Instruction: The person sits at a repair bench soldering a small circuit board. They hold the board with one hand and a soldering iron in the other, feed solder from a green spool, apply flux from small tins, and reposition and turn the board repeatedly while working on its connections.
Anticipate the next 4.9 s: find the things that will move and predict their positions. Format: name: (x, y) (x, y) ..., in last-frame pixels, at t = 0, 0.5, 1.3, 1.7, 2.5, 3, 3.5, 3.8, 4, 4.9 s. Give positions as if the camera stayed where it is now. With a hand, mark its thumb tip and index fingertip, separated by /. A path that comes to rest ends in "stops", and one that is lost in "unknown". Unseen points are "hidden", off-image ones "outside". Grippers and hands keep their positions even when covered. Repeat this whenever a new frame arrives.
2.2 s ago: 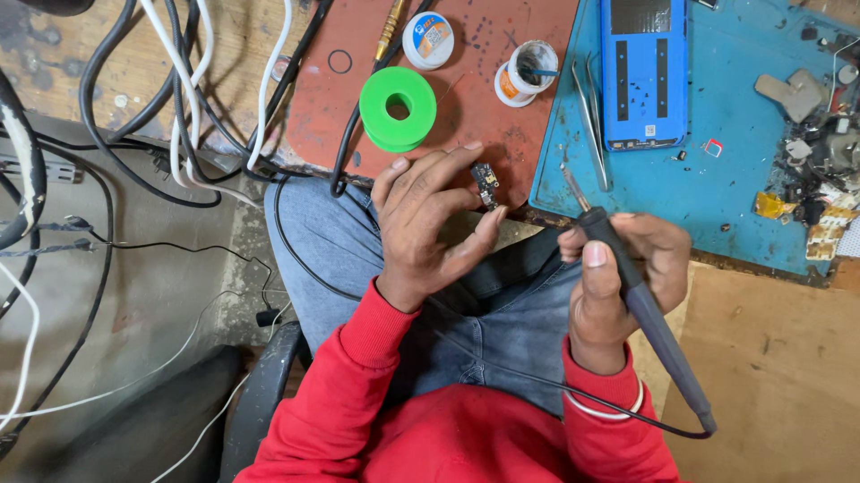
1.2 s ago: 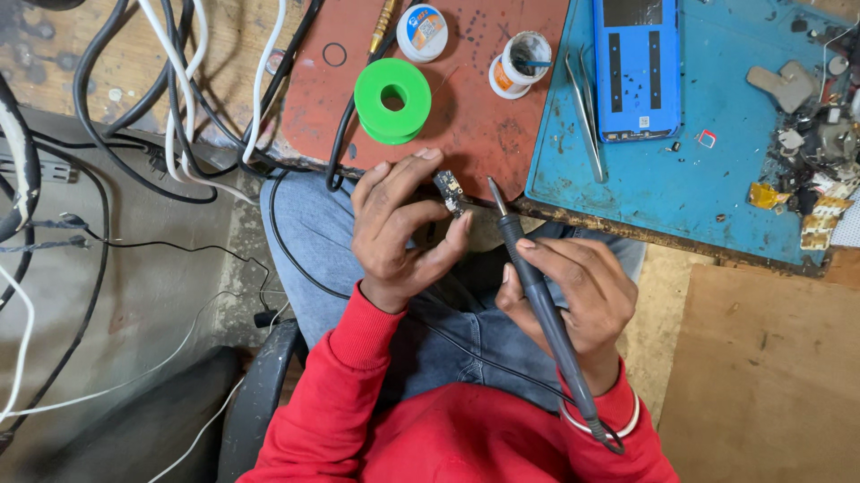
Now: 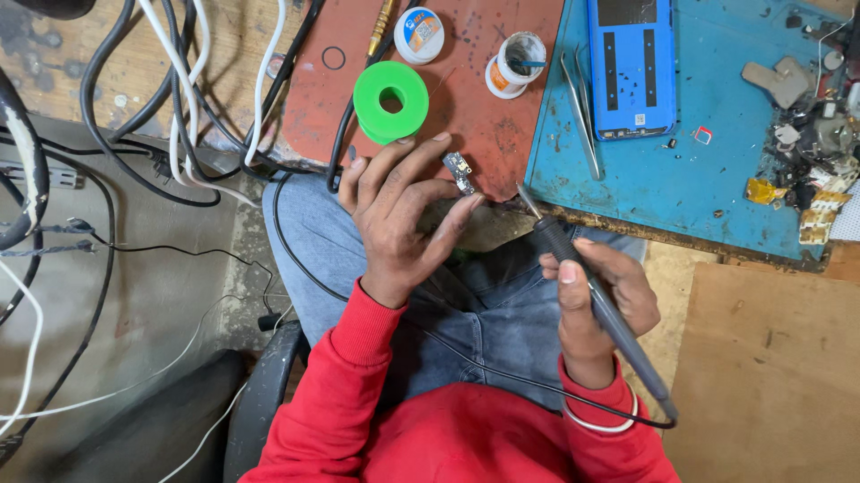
grey soldering iron: (601, 303) (578, 283) (604, 285) (667, 187) (635, 166) (640, 162) (647, 166) (640, 159) (639, 159) (618, 260)
left hand: (475, 198)/(452, 193) (486, 200)/(462, 190) (458, 184)/(452, 160) stops
right hand: (571, 267)/(585, 244) (534, 280)/(577, 247) (583, 273)/(624, 245) (629, 176)/(688, 127) (612, 144)/(651, 111) (600, 147)/(640, 122) (598, 146)/(646, 112) (600, 146)/(639, 108) (595, 144)/(640, 108) (574, 257)/(617, 200)

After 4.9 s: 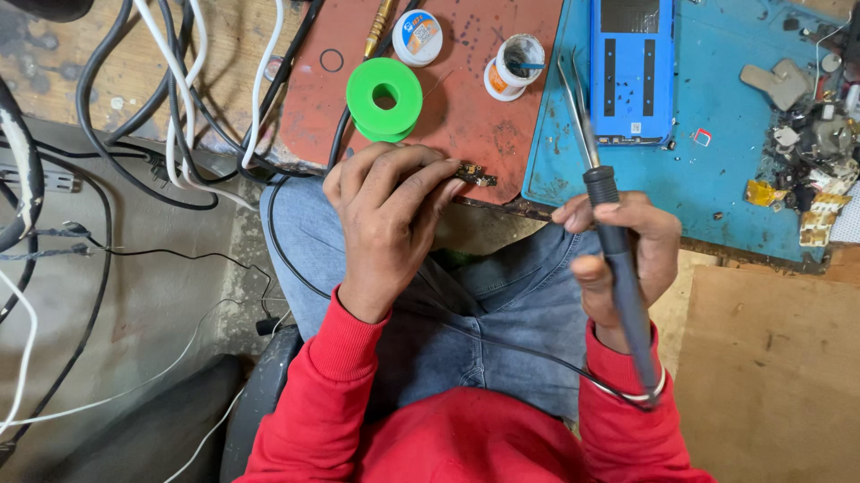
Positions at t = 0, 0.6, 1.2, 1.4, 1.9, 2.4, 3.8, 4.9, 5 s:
small circuit board: (474, 174) (492, 161) (485, 168) stops
grey soldering iron: (618, 262) (636, 251) (645, 262) (642, 261) (637, 265) (634, 267) stops
left hand: (459, 188)/(452, 165) (463, 172)/(466, 154) (457, 164)/(474, 146) stops
right hand: (574, 259)/(617, 202) (579, 209)/(585, 180) (550, 212)/(559, 191) (545, 214)/(554, 189) (540, 218)/(548, 194) (535, 221)/(542, 197) stops

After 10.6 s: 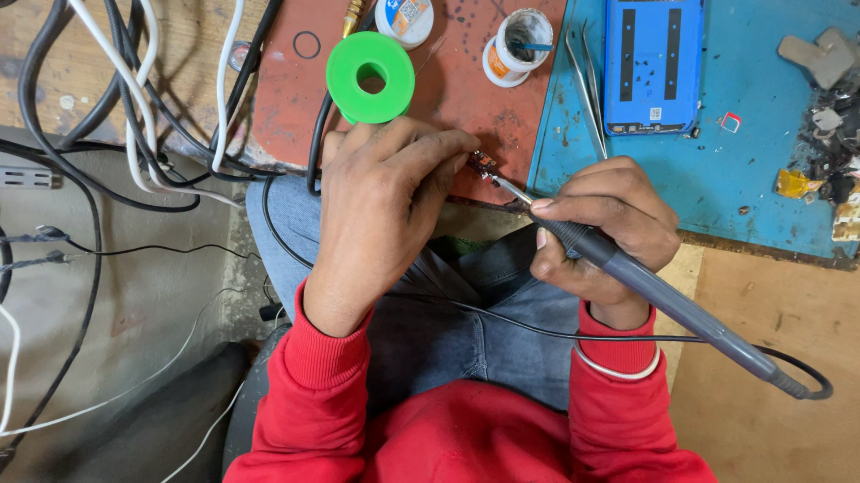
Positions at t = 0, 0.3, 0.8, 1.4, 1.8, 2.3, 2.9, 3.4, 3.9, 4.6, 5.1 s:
small circuit board: (484, 165) (483, 165) (484, 165) (483, 165) (483, 165) (482, 164) (481, 165) (483, 166) (476, 161) (488, 148) (492, 174)
grey soldering iron: (640, 278) (639, 278) (640, 278) (640, 279) (640, 278) (635, 277) (640, 279) (637, 279) (631, 265) (659, 253) (649, 257)
left hand: (453, 163)/(471, 143) (454, 161)/(469, 143) (455, 160)/(470, 142) (454, 161)/(469, 142) (454, 161)/(469, 143) (455, 160)/(470, 142) (455, 160)/(468, 139) (457, 159)/(467, 140) (444, 159)/(470, 125) (491, 182)/(473, 154) (473, 205)/(451, 187)
right hand: (521, 235)/(547, 203) (520, 233)/(545, 205) (521, 234)/(546, 206) (523, 232)/(546, 205) (520, 236)/(546, 205) (522, 228)/(544, 204) (522, 237)/(545, 206) (521, 234)/(547, 203) (556, 205)/(579, 176) (614, 221)/(615, 164) (610, 224)/(604, 167)

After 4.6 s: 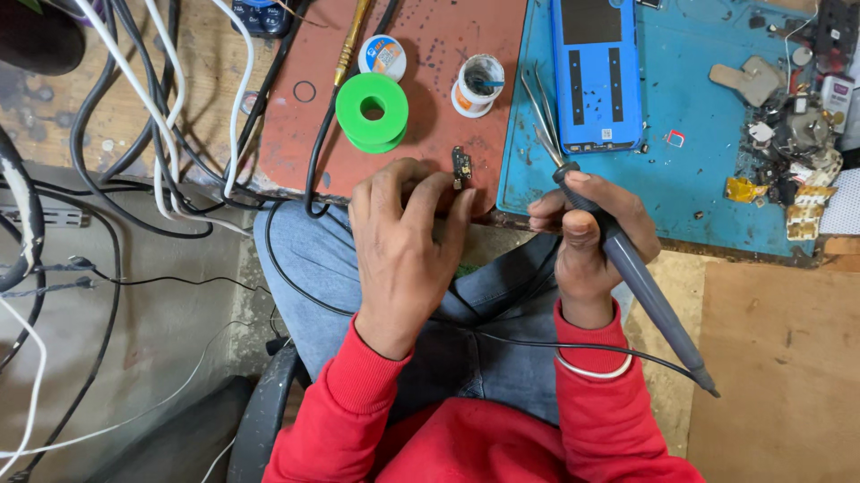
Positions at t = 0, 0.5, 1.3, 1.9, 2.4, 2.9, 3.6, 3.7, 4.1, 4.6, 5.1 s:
small circuit board: (462, 168) (467, 190) (467, 190) (467, 190) (471, 188) stops
grey soldering iron: (623, 255) (615, 259) (593, 231) (591, 254) (607, 265) (598, 271) (594, 272) (594, 272) stops
left hand: (471, 199)/(452, 175) (456, 221)/(434, 204) (458, 229)/(431, 210) (444, 206)/(431, 168) (452, 219)/(438, 190) (454, 219)/(445, 194) stops
right hand: (579, 227)/(580, 178) (576, 229)/(571, 182) (558, 202)/(589, 178) (558, 237)/(570, 189) (506, 221)/(521, 205) (491, 228)/(508, 206) (481, 236)/(505, 204) (482, 236)/(505, 204) (479, 237)/(502, 206) (482, 241)/(507, 205) (485, 230)/(504, 206)

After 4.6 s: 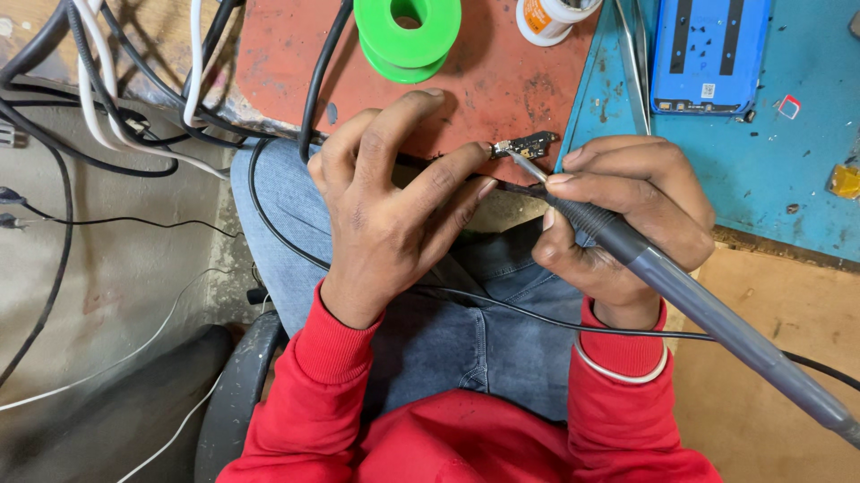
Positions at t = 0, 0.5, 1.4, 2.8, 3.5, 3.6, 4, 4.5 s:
small circuit board: (524, 145) (525, 146) (521, 146) (543, 154) (539, 155) (539, 155) (537, 154) (555, 165)
grey soldering iron: (669, 279) (668, 283) (673, 281) (620, 225) (612, 220) (611, 221) (613, 220) (649, 260)
left hand: (482, 188)/(478, 159) (483, 188)/(478, 159) (480, 188)/(474, 163) (491, 194)/(475, 148) (488, 178)/(474, 154) (488, 176)/(474, 152) (491, 177)/(475, 150) (536, 223)/(524, 190)
right hand: (525, 220)/(560, 176) (528, 206)/(556, 178) (535, 212)/(568, 183) (545, 173)/(618, 179) (544, 171)/(609, 178) (544, 168)/(607, 176) (550, 164)/(613, 165) (575, 178)/(646, 178)

